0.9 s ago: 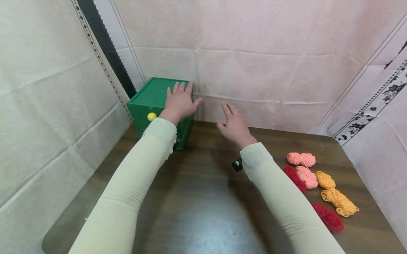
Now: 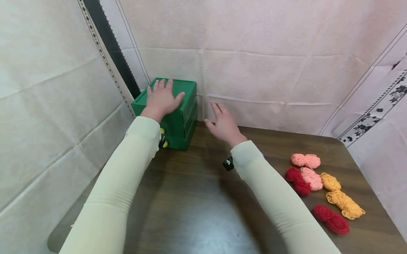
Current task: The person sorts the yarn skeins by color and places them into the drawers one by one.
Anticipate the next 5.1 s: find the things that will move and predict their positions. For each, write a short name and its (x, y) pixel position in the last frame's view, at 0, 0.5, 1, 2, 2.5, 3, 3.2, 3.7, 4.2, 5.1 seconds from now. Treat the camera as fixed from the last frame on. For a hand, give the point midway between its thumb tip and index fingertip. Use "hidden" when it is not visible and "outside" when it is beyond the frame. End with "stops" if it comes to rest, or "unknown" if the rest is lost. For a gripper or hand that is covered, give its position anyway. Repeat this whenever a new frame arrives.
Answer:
green three-drawer cabinet: (166, 113) (166, 113) (166, 113) (167, 113) (166, 112) (167, 112) (167, 113) (170, 114) (176, 114) (194, 116)
green drawer with yellow knob: (167, 118) (167, 118) (167, 118) (161, 114) (160, 114) (161, 113) (162, 113) (167, 114) (176, 115) (199, 120)
right hand: (207, 110) (199, 111) (192, 111) (180, 108) (177, 108) (179, 106) (180, 106) (186, 107) (193, 108) (215, 111)

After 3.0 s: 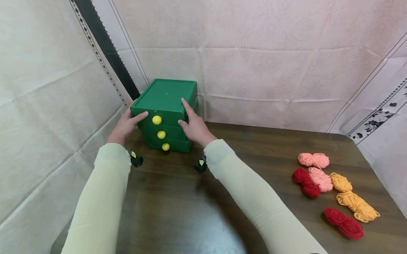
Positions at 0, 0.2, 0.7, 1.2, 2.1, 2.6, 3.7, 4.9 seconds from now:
green three-drawer cabinet: (167, 114) (167, 115) (171, 116) (176, 116) (196, 119) (208, 120) (224, 120) (241, 121)
green drawer with yellow knob: (158, 119) (159, 119) (165, 120) (174, 121) (198, 126) (211, 127) (226, 127) (242, 128)
left hand: (142, 105) (142, 105) (145, 106) (151, 106) (170, 108) (182, 109) (199, 109) (216, 112)
right hand: (178, 108) (180, 108) (186, 109) (194, 109) (216, 112) (229, 114) (248, 115) (266, 117)

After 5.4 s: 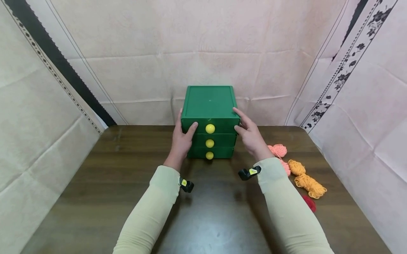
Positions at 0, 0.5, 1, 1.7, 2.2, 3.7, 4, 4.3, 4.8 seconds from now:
left hand: (187, 114) (191, 113) (190, 114) (188, 100) (190, 100) stops
right hand: (233, 116) (236, 115) (237, 115) (239, 116) (238, 116) (222, 122) (215, 124) (211, 125) (209, 127)

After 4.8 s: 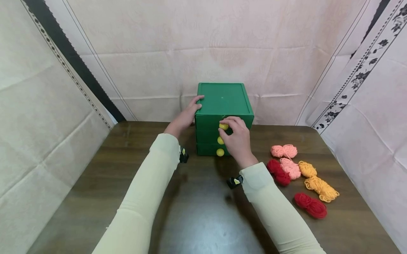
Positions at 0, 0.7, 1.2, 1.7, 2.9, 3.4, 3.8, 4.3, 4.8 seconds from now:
green drawer with yellow knob: (224, 123) (224, 126) (223, 128) (224, 130) stops
right hand: (218, 126) (218, 128) (218, 132) (218, 135) (218, 145) (222, 149) (230, 153) (244, 158) (252, 161)

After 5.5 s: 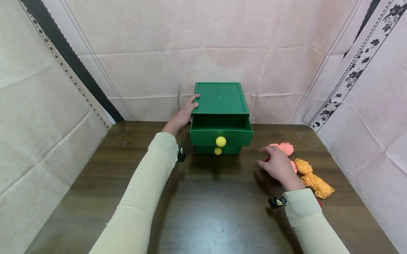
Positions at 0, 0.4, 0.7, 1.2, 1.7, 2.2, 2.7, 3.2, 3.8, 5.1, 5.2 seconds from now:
red yarn skein: (270, 162) (270, 162) (272, 164) (268, 166) (266, 160) (267, 147) (268, 136) (267, 128) (267, 119) (243, 114) (241, 115)
right hand: (257, 156) (262, 158) (265, 161) (264, 165) (260, 160) (262, 147) (264, 134) (264, 125) (264, 116) (242, 114) (239, 115)

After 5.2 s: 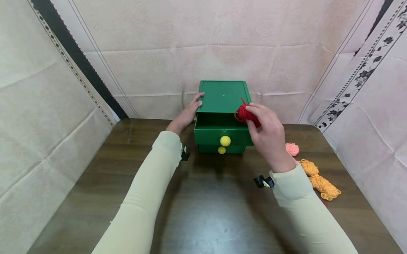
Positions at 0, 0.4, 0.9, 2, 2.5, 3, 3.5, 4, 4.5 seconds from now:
red yarn skein: (247, 115) (241, 117) (235, 121) (233, 127) stops
right hand: (245, 115) (239, 118) (236, 122) (260, 123) (271, 129) (282, 141) (285, 154) (284, 172) (290, 183)

